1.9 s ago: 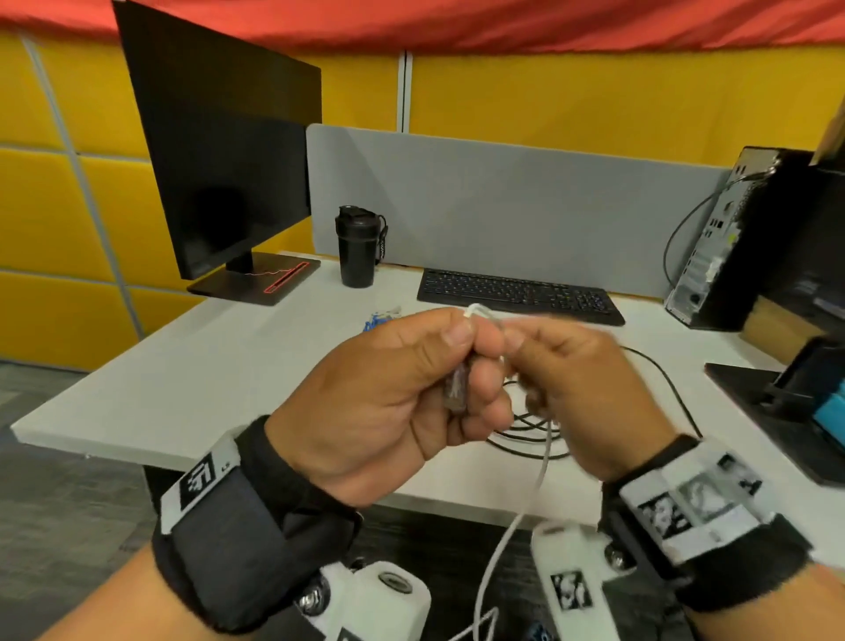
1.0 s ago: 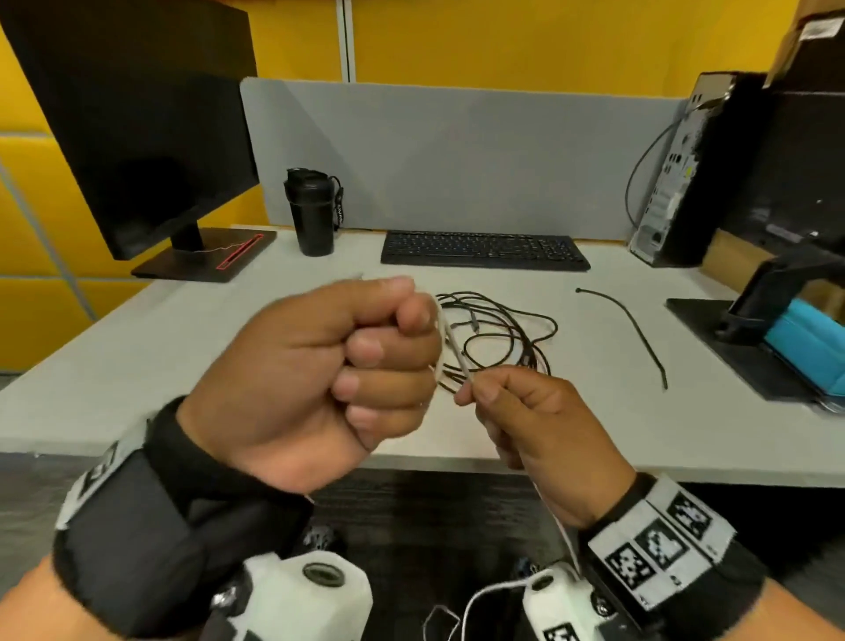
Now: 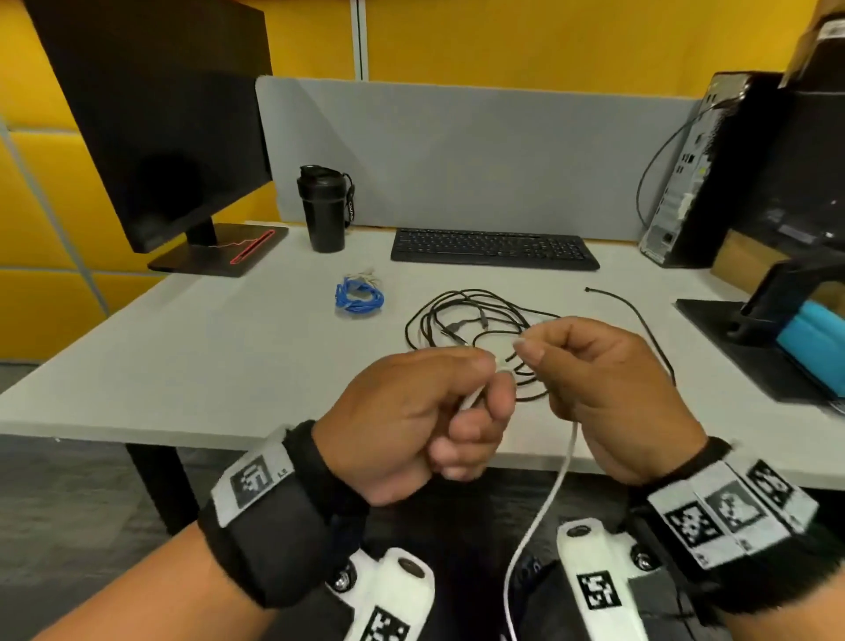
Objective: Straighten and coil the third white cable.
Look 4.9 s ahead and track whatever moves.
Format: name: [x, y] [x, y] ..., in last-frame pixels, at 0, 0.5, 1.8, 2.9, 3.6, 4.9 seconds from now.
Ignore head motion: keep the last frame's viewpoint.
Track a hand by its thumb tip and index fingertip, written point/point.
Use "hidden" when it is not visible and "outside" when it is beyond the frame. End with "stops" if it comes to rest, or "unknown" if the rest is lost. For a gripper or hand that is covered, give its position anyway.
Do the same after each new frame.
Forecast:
white network cable: [570, 443] [505, 408] [470, 367] [491, 360] [329, 290] [482, 369]
left hand: [490, 366]/[504, 406] [467, 366]/[459, 411] [433, 341]/[442, 379] [487, 354]/[496, 409] [311, 217]/[363, 222] [473, 332]/[496, 369]
right hand: [519, 345]/[515, 351] [472, 407]/[486, 437] [518, 385]/[490, 406] [498, 353]/[493, 368] [431, 448]/[413, 472] [485, 354]/[472, 351]

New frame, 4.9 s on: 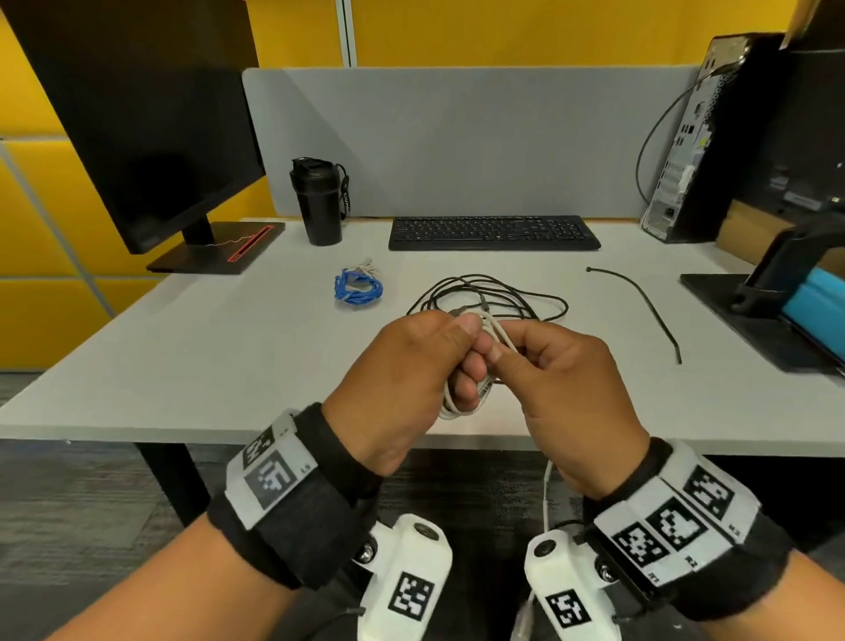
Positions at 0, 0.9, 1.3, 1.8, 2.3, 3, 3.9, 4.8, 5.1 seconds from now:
white network cable: [481, 354] [457, 358] [452, 351] [460, 367] [463, 368] [478, 350] [443, 330] [475, 323] [473, 336]
left hand: [470, 317]/[495, 353] [436, 309]/[458, 343] [429, 306]/[450, 330] [441, 330]/[468, 355] [446, 329]/[463, 360] [460, 308]/[452, 342] [409, 290]/[423, 325] [442, 288]/[473, 314] [441, 296]/[457, 336]
right hand: [484, 339]/[470, 336] [472, 374]/[454, 365] [516, 319]/[514, 299] [467, 384]/[480, 312] [490, 357]/[501, 310] [521, 325]/[509, 306] [516, 332]/[516, 334] [508, 319]/[491, 312] [524, 318]/[497, 310]

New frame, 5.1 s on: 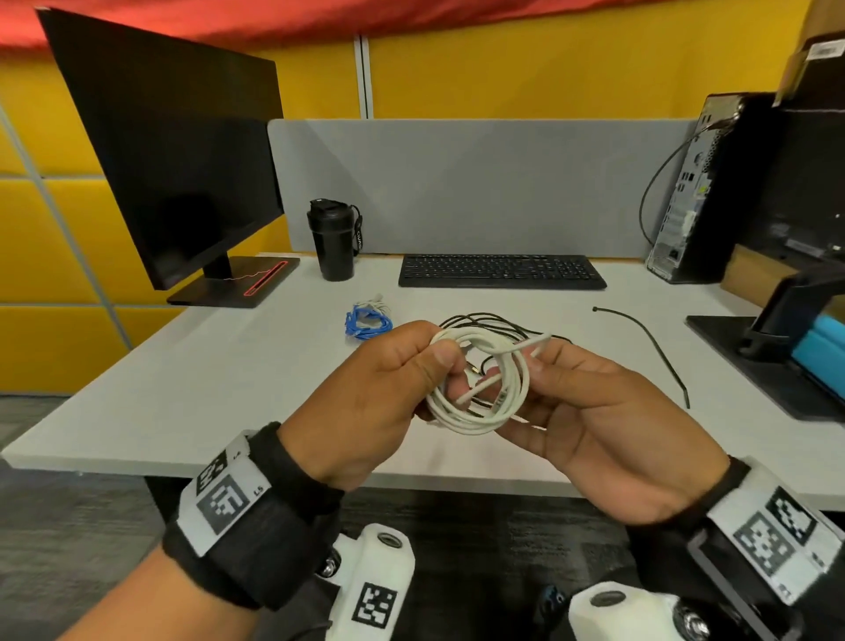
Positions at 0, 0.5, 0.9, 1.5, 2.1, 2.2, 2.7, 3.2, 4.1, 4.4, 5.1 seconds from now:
white network cable: [478, 381] [470, 401] [413, 327] [443, 337] [485, 401] [487, 418] [475, 414] [469, 435] [455, 445] [490, 461] [447, 397]
left hand: [448, 342]/[463, 381] [461, 357]/[469, 394] [375, 300]/[403, 332] [408, 310]/[433, 334] [461, 356]/[473, 380] [475, 373]/[483, 401] [457, 374]/[468, 404] [471, 380]/[472, 417] [459, 419]/[447, 428] [503, 424]/[489, 440] [444, 361]/[450, 364]
right hand: [527, 365]/[501, 356] [484, 415]/[466, 382] [506, 413]/[467, 376] [467, 404]/[456, 410] [473, 446]/[479, 445] [469, 441]/[494, 443] [499, 420]/[483, 406] [484, 418]/[466, 385] [512, 385]/[502, 381] [516, 375]/[522, 377] [478, 402]/[458, 390]

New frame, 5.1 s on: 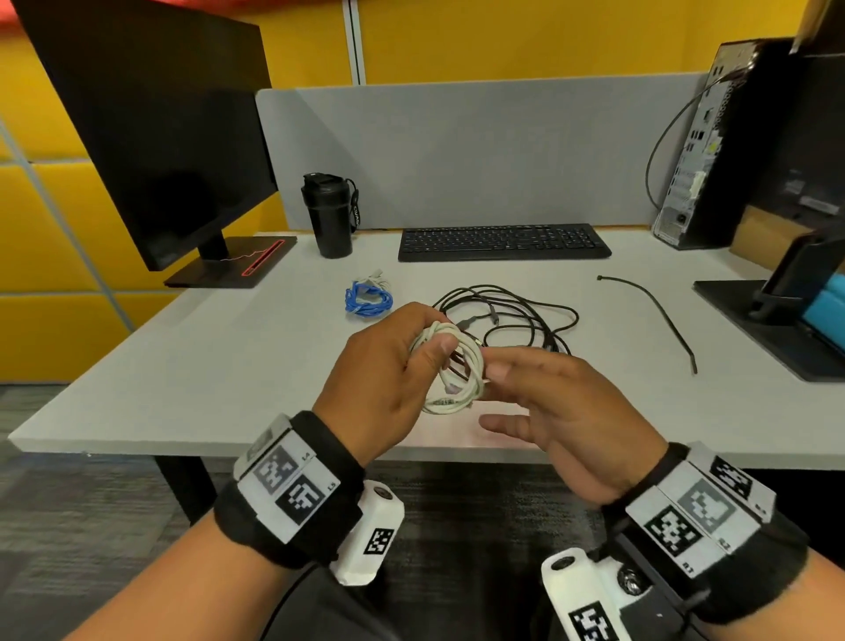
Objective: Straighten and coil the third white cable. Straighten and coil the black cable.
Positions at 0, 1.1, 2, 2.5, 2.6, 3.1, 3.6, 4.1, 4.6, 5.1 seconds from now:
white network cable: [452, 369] [522, 412] [531, 358] [514, 383] [507, 386] [483, 319] [396, 280] [370, 273] [393, 260] [393, 260]
long black braided cable: [504, 321] [504, 321] [504, 321] [504, 321] [504, 321] [504, 321] [504, 321] [504, 321] [488, 314] [489, 309]
left hand: [447, 332]/[454, 335] [504, 402]/[504, 352] [482, 326]/[457, 280] [507, 366]/[506, 346] [500, 357]/[508, 351] [457, 333]/[427, 246] [381, 317]/[382, 323] [354, 293]/[354, 294] [395, 269]/[394, 266] [454, 356]/[448, 354]
right hand: [483, 373]/[462, 361] [509, 361]/[507, 330] [510, 343]/[501, 343] [502, 349]/[497, 352] [500, 350]/[495, 353] [501, 346]/[492, 330] [423, 318]/[420, 321] [504, 293]/[498, 298] [527, 322]/[517, 320] [509, 338]/[520, 338]

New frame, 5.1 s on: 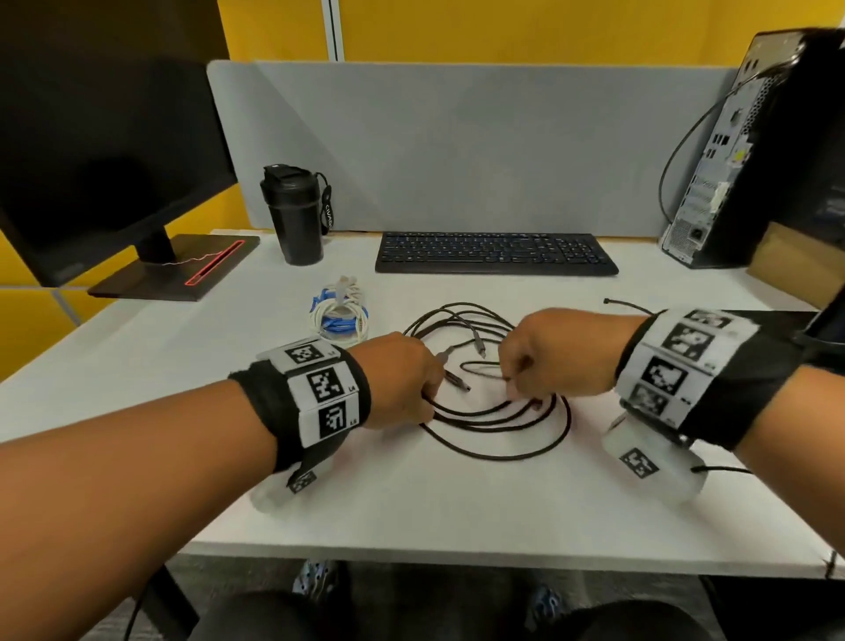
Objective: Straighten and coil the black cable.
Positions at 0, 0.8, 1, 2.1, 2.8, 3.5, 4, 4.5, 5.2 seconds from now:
long black braided cable: [486, 383] [513, 375] [503, 357] [518, 167] [506, 317] [590, 34] [575, 178] [654, 66] [497, 106]
left hand: [435, 407]/[428, 404] [435, 360]/[444, 362] [443, 241]/[450, 255] [416, 307]/[417, 318] [387, 137]/[401, 145] [115, 52]/[144, 86] [413, 54]/[388, 120] [387, 20]/[378, 105] [478, 50]/[487, 89]
right hand: [505, 389]/[520, 391] [539, 248]/[550, 264] [548, 213]/[555, 231] outside [526, 178]/[495, 154] [588, 124]/[574, 139] [490, 109]/[497, 138] [533, 133]/[515, 164] [497, 286]/[513, 303]

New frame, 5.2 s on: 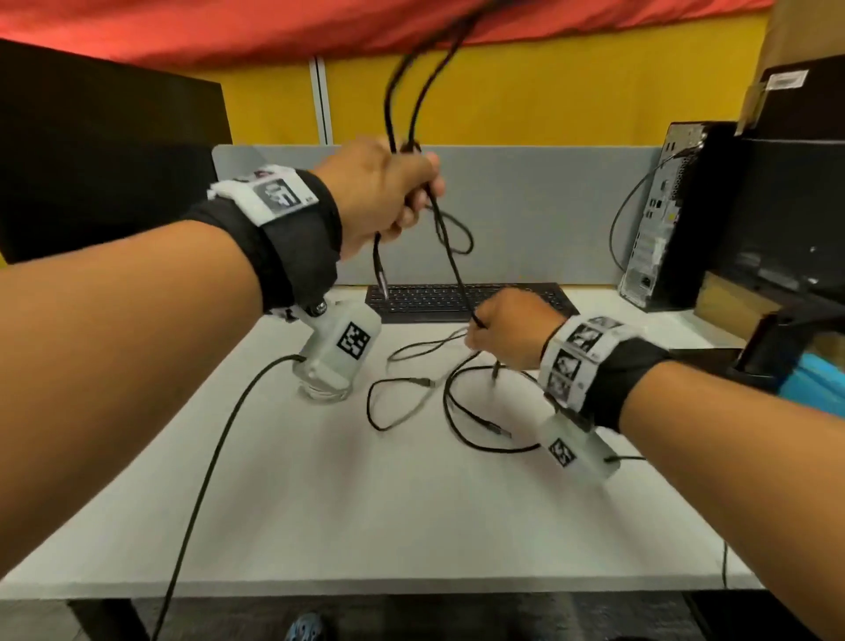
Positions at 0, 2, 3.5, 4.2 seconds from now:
long black braided cable: [438, 218] [389, 150] [517, 315] [359, 502]
left hand: [434, 161]/[442, 188] [321, 48]/[317, 60] [419, 221]/[447, 260] [350, 407]/[388, 419]
right hand: [465, 334]/[479, 348] [471, 301]/[464, 317] [450, 223]/[441, 228] [364, 545]/[367, 577]

